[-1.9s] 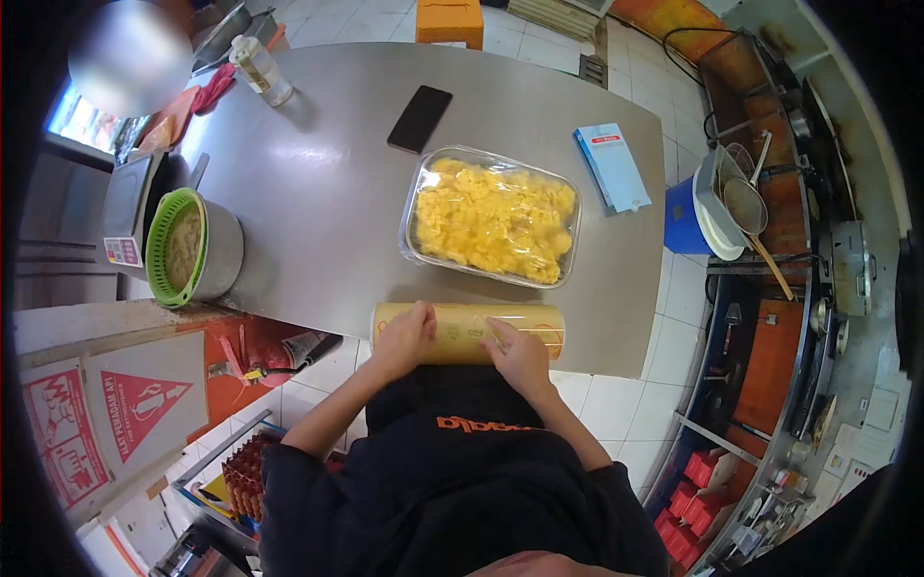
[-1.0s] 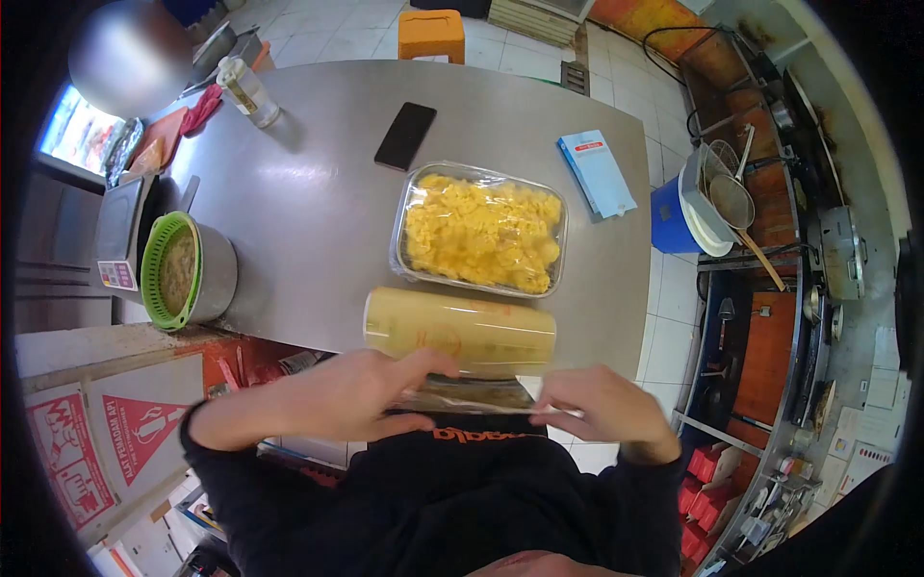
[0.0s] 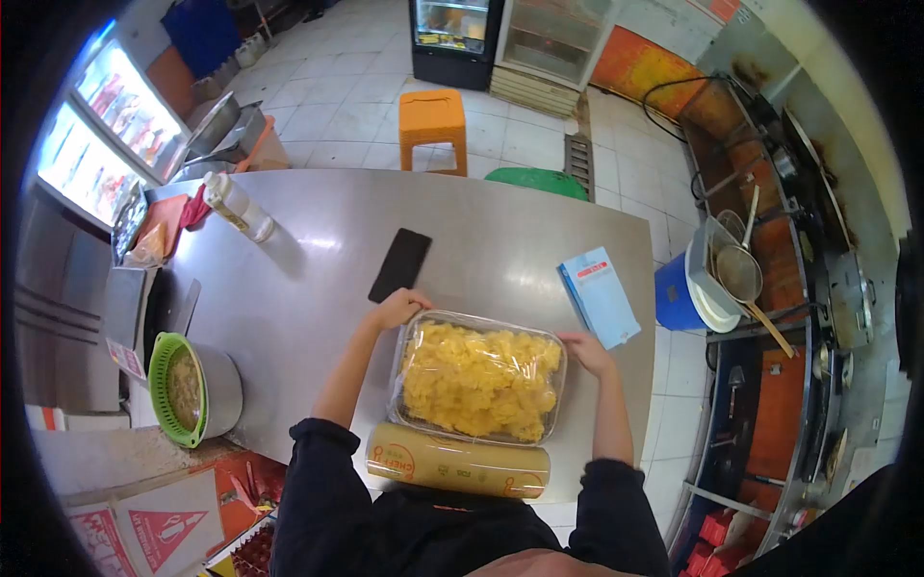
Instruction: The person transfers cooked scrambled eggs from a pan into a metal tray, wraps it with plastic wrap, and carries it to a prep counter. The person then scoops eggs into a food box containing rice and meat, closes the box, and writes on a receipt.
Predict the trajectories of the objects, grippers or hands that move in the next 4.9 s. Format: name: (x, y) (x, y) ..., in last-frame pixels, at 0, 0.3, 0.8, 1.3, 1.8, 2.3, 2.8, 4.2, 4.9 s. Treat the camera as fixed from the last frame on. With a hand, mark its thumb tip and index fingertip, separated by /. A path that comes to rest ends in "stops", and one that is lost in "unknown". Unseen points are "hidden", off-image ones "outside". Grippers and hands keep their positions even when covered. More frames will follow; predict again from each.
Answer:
metal tray of scrambled eggs: (478, 379) (478, 379) (478, 379) (476, 391) (460, 470) (453, 494) (450, 496) (466, 410) (466, 410)
roll of plastic wrap: (458, 463) (458, 463) (456, 488) (458, 491) (458, 470) (458, 447) (458, 424) (447, 507) (451, 538)
left hand: (423, 307)/(431, 304) (390, 397)/(392, 388) (402, 449)/(382, 417) (394, 448)/(386, 418) (437, 441)/(429, 423) (473, 485)/(462, 472) (467, 482)/(459, 478) (365, 488)/(362, 485) (398, 532)/(382, 520)
right hand: (563, 343)/(552, 337) (561, 458)/(547, 465) (536, 477)/(535, 483) (554, 428)/(553, 434) (534, 522)/(540, 509) (532, 487)/(517, 487) (528, 434)/(525, 424) (532, 516)/(532, 500) (503, 546)/(514, 535)

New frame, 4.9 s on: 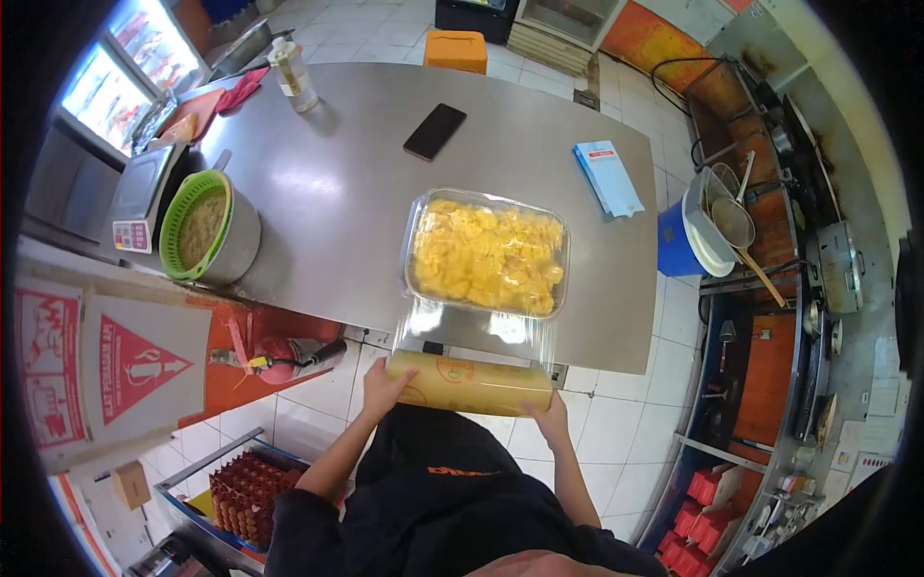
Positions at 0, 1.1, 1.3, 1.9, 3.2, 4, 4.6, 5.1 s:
metal tray of scrambled eggs: (488, 255) (488, 255) (488, 255) (488, 255) (469, 285) (578, 564) outside outside
roll of plastic wrap: (469, 385) (321, 475) (237, 377) (279, 231) hidden hidden hidden hidden
left hand: (414, 369)/(395, 360) (281, 519)/(248, 518) (207, 398)/(164, 392) (448, 358)/(449, 331) (459, 220)/(455, 225) (637, 547)/(626, 542) outside outside
right hand: (527, 394)/(536, 389) (416, 366)/(422, 367) (405, 381)/(409, 382) (433, 405)/(431, 400) (554, 320)/(553, 327) outside outside outside

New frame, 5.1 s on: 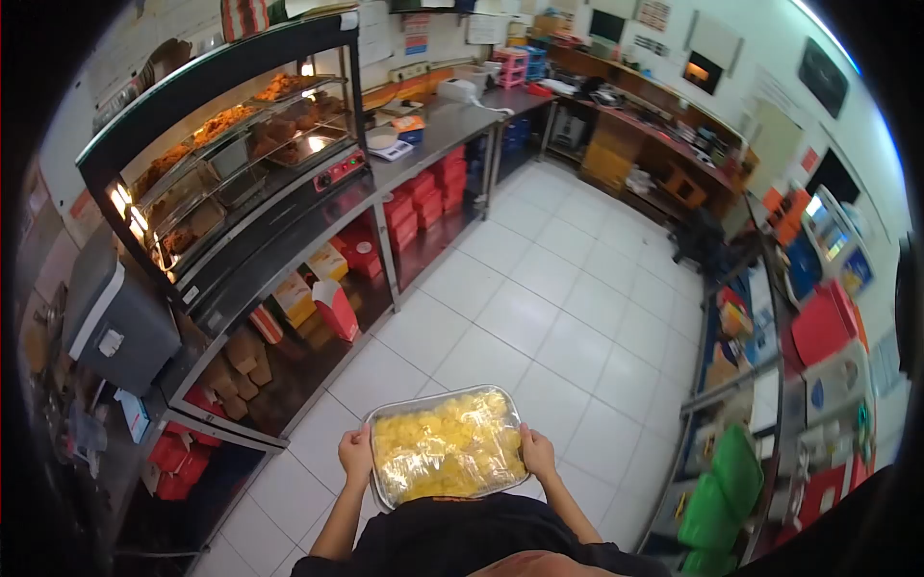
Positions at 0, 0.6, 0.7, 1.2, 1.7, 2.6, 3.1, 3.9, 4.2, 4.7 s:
metal tray of scrambled eggs: (446, 449) (495, 202) (497, 177) (472, 120) (439, 99) (426, 93) stops
orange cardboard food box: (409, 128) (409, 128) (409, 128) (409, 128) (409, 128) (405, 127) (447, 115) stops
black measuring scoop: hidden (408, 103) (408, 103) (408, 103) (408, 103) (404, 102) (443, 107) (438, 100) (455, 86) (459, 85)
left hand: (366, 424)/(365, 434) (461, 172)/(451, 181) (458, 156)/(450, 165) (446, 111)/(444, 117) (446, 95)/(446, 102) (418, 115)/(404, 111) (439, 96)/(435, 103) (445, 88)/(443, 87) (465, 78)/(461, 76) (444, 84)/(442, 85)
right hand: (523, 425)/(523, 444) (542, 199)/(540, 215) (539, 166)/(537, 180) (497, 104)/(495, 115) (426, 87)/(429, 92) (414, 100)/(412, 97) (451, 104)/(453, 106) (450, 95)/(450, 98) (467, 83)/(465, 85) (469, 83)/(467, 83)

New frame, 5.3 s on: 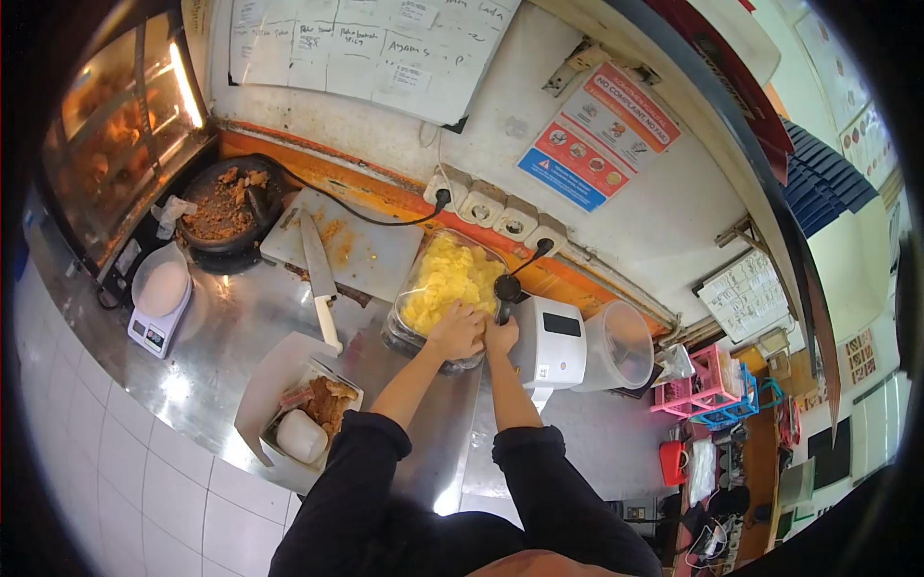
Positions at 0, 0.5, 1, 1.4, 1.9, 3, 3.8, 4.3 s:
black measuring scoop: (507, 293) (500, 287) (496, 298) (482, 324) (471, 321) (475, 323) (485, 329) (483, 329)
left hand: (483, 341)/(478, 330) (474, 360)/(468, 350) (469, 343)/(468, 338) (464, 342)/(466, 338) (455, 334)/(457, 319) (451, 324)/(455, 297) (466, 338)/(460, 317) (460, 341)/(455, 318)
right hand: (487, 311)/(500, 320) (491, 312)/(499, 315) (482, 324)/(497, 329) (500, 332)/(497, 329) (475, 342)/(476, 342) (476, 343)/(480, 339) (494, 335)/(488, 333) (493, 341)/(489, 340)

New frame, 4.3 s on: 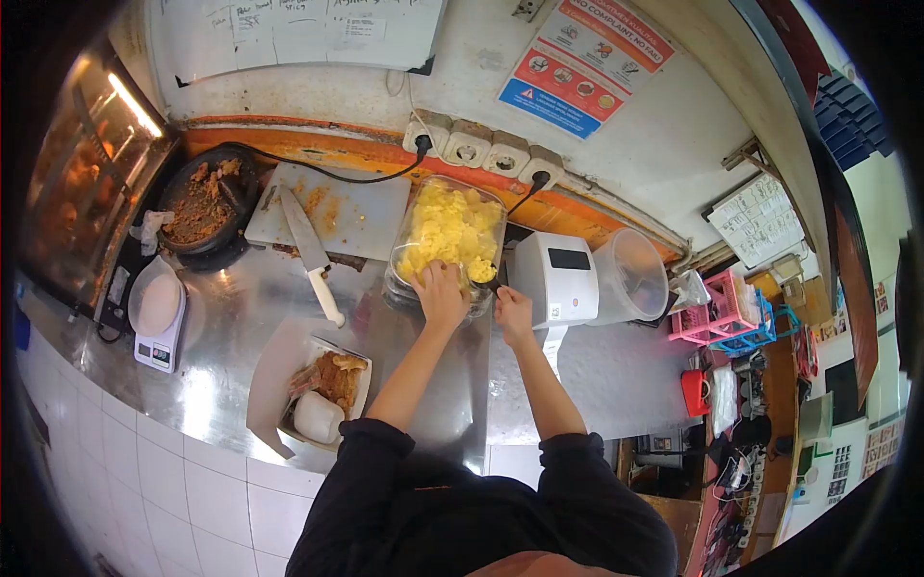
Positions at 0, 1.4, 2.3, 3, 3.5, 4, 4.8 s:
orange cardboard food box: (321, 397) (314, 388) (296, 378) (296, 368) (296, 368) (296, 368) (319, 403)
black measuring scoop: (485, 277) (364, 396) (346, 393) (347, 385) (345, 380) (350, 372) (482, 264)
white wrapped rice portion: (318, 417) (318, 417) (293, 396) (294, 388) (297, 373) (345, 415) (345, 415)
left hand: (463, 291)/(454, 268) (318, 431)/(310, 429) (316, 436)/(283, 410) (294, 401)/(285, 376) (296, 400)/(287, 383) (228, 406)/(211, 385) (284, 423)/(290, 391)
right hand: (498, 287)/(493, 286) (377, 411)/(371, 410) (343, 435)/(336, 420) (337, 429)/(334, 413) (340, 423)/(336, 407) (338, 421)/(336, 406) (473, 275)/(480, 279)

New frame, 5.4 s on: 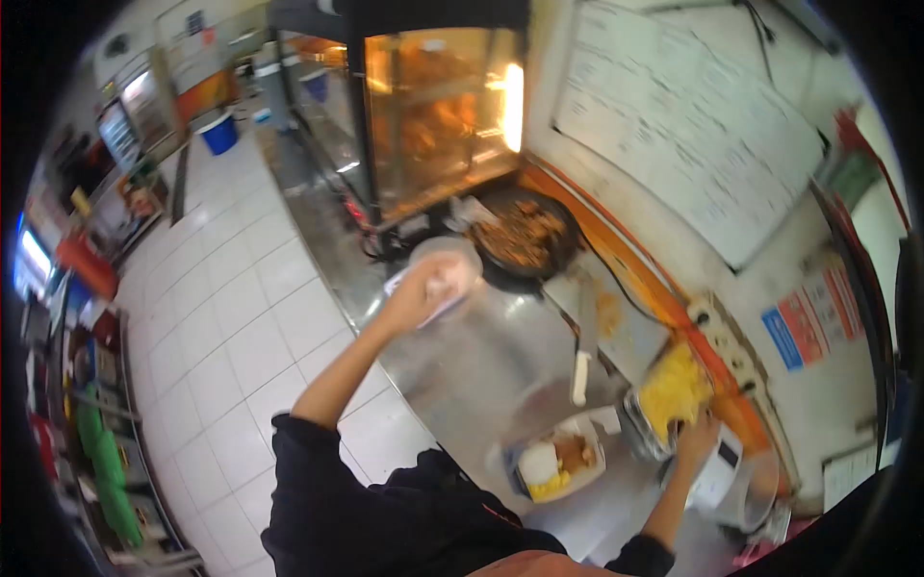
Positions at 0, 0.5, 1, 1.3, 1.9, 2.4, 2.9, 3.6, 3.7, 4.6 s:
orange cardboard food box: (559, 460) (577, 453) (586, 473) (617, 566) outside (709, 574) stops
black measuring scoop: (676, 428) (680, 430) (680, 430) (680, 430) (680, 430) hidden hidden hidden (691, 444) (687, 433)
white paper receipt: hidden hidden (534, 323) (609, 516) outside (712, 558) outside hidden hidden hidden
white wrapped rice portion: (539, 463) (539, 463) (539, 463) (574, 558) outside (712, 568) stops
left hand: (450, 287)/(450, 261) (393, 63)/(387, 60) (516, 361)/(519, 352) (609, 539)/(610, 532) outside (712, 562)/(714, 555) outside (656, 546)/(659, 538) (658, 527)/(662, 516) (663, 473)/(664, 454)
right hand: (692, 419)/(704, 406) (570, 483)/(566, 490) (576, 502)/(569, 501) outside/(602, 570) outside outside outside/(745, 570) (706, 476)/(709, 455) (695, 449)/(699, 436) (672, 455)/(677, 439)

